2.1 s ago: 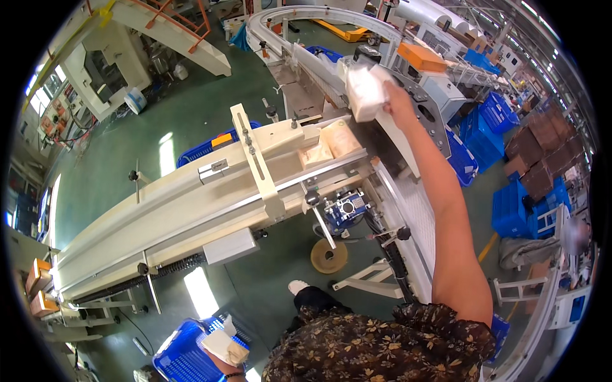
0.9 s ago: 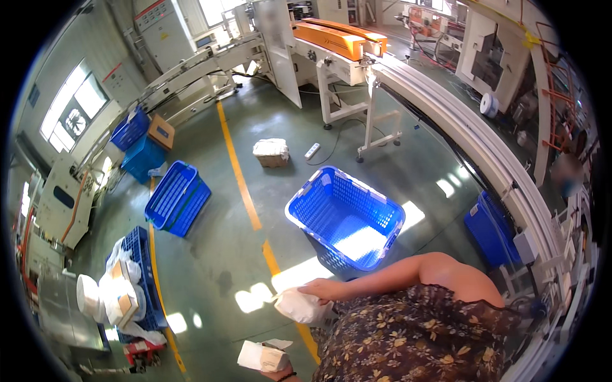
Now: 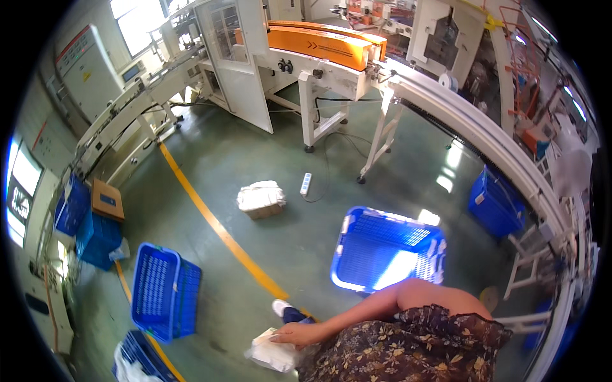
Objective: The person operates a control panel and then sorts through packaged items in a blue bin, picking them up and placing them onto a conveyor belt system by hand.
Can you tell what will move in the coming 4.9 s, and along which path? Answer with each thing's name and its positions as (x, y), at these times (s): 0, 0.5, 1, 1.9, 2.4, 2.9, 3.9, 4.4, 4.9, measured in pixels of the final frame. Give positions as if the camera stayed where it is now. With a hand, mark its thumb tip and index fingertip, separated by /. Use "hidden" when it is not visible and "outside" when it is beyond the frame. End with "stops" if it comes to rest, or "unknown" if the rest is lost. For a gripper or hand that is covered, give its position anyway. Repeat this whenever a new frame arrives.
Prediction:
white tissue pack in loose wrapper: (274, 351) (175, 232) (115, 188) (54, 180) hidden hidden hidden hidden hidden
white tissue pack with torn end: (239, 371) (163, 289) (129, 256) (80, 214) (70, 181) (81, 159) (94, 114) (97, 116) (100, 116)
left hand: (246, 353)/(250, 343) (162, 292)/(163, 285) (127, 263)/(126, 254) (74, 222)/(79, 221) (67, 189)/(74, 186) (80, 166)/(86, 163) (92, 116)/(98, 114) (94, 119)/(98, 116) (94, 119)/(97, 119)
right hand: (271, 339)/(272, 346) (179, 220)/(178, 227) (115, 179)/(117, 184) (61, 183)/(60, 183) (70, 177)/(72, 179) (82, 153)/(82, 155) (112, 100)/(112, 99) (137, 77)/(138, 74) (106, 103)/(106, 107)

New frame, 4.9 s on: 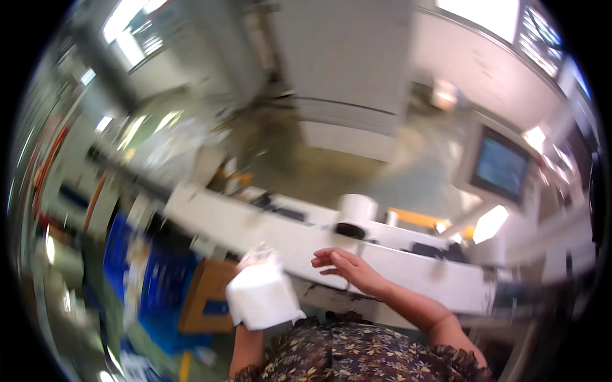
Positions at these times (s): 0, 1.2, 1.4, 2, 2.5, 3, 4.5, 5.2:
white tissue pack with torn end: (262, 294) (142, 290) (111, 222) (131, 169) (132, 180) stops
crumpled white tissue pack: hidden hidden hidden (151, 273) (151, 273) (151, 274) (119, 193) hidden
left hand: (231, 272)/(253, 260) (132, 314)/(140, 305) (122, 288)/(132, 283) (135, 271)/(137, 271) (147, 273)/(147, 272) (149, 275)/(148, 274) (133, 260)/(137, 266) (146, 250)/(142, 255)
right hand: (332, 254)/(318, 253) (136, 282)/(135, 272) (116, 219)/(117, 214) (135, 168)/(139, 169) (146, 177)/(148, 178) (151, 277)/(145, 269) (111, 185)/(111, 182) (122, 198)/(117, 199)

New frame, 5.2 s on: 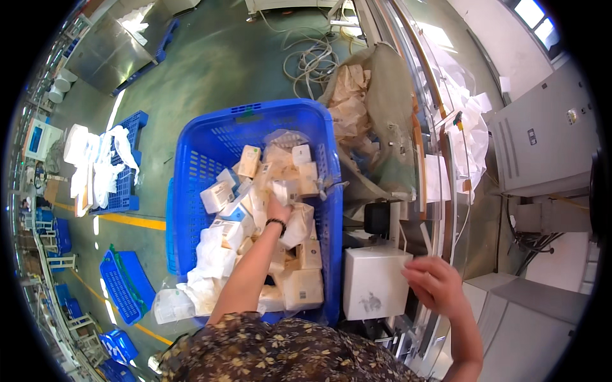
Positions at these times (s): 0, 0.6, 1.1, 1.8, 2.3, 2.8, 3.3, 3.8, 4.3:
white tissue stack: (296, 224) (249, 279) (328, 315) hidden hidden hidden hidden hidden hidden
translucent printed plastic wrapper: (282, 186) (236, 294) (228, 313) (266, 227) hidden hidden hidden hidden hidden
beige tissue pack: hidden hidden hidden hidden (294, 219) (262, 331) (275, 338) (267, 336) (288, 371)
left hand: (294, 207)/(279, 195) (219, 283)/(213, 271) (252, 286)/(241, 284) (284, 303)/(277, 274) (253, 309)/(248, 297) (271, 311)/(264, 289) (269, 303)/(270, 298) (256, 303)/(270, 297) (282, 331)/(287, 322)
right hand: (413, 282)/(408, 272) (247, 300)/(245, 259) (339, 313)/(335, 287) (290, 188)/(290, 183) (302, 232)/(296, 209) (269, 313)/(277, 297) (282, 325)/(282, 314) (279, 345)/(281, 339) (265, 365)/(277, 357)

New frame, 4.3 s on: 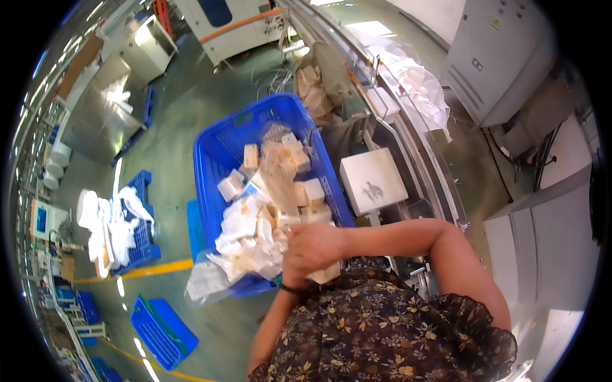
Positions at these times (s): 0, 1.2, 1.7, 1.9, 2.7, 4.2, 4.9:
beige tissue pack: (320, 265) (415, 146) (393, 118) stops
blue and white tissue pack: (253, 189) (253, 189) (253, 189) (248, 188) (236, 167) (309, 254) (297, 204)
left hand: (308, 247)/(310, 239) (299, 245)/(283, 242) (254, 201)/(246, 190) (243, 190)/(241, 189) (235, 181)/(221, 176) (306, 234)/(309, 226) (287, 179)/(277, 201)
right hand: (297, 273)/(306, 257) (421, 154)/(410, 157) (426, 144)/(423, 149) (419, 117)/(417, 118) (290, 189)/(287, 173) (280, 264)/(291, 248) (301, 188)/(301, 193)

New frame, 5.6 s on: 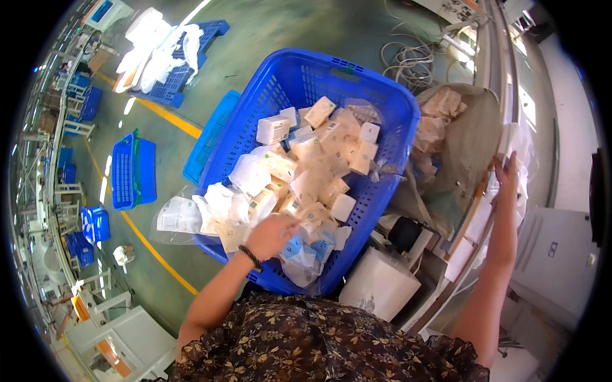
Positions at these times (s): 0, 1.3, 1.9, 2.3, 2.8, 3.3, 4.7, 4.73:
beige tissue pack: (280, 165) (288, 193) (310, 236) (314, 210) (319, 207) (316, 233) (496, 187) (497, 186)
left hand: (296, 230)/(296, 223) (267, 248)/(279, 222) (266, 282)/(275, 266) (294, 240)/(301, 224) (308, 230)/(319, 213) (327, 267)/(340, 250) (306, 258)/(304, 245) (306, 260)/(304, 247)
right hand: (497, 158)/(504, 151) (270, 251)/(300, 220) (276, 303)/(298, 298) (314, 254)/(324, 244) (305, 270)/(316, 259) (265, 376)/(301, 350) (502, 196)/(496, 195) (502, 194)/(495, 192)

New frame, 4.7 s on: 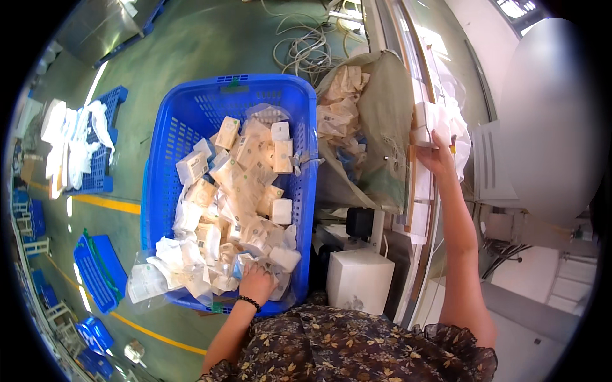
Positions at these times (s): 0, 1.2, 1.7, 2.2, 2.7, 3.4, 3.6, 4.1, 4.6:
beige tissue pack: (200, 194) (207, 182) (204, 324) (252, 329) (269, 312) (267, 327) (276, 306) (444, 99) (422, 95)
left hand: (276, 282)/(268, 272) (211, 215)/(192, 184) (195, 307)/(164, 275) (232, 301)/(225, 286) (244, 276)/(250, 264) (260, 321)/(258, 301) (258, 273)/(254, 279) (268, 287)/(261, 266) (196, 172)/(180, 161)
right hand: (432, 130)/(425, 131) (279, 208)/(274, 153) (216, 322)/(193, 277) (246, 313)/(249, 296) (261, 309)/(261, 301) (271, 263)/(273, 248) (275, 286)/(276, 265) (450, 106)/(442, 106) (421, 96)/(411, 101)

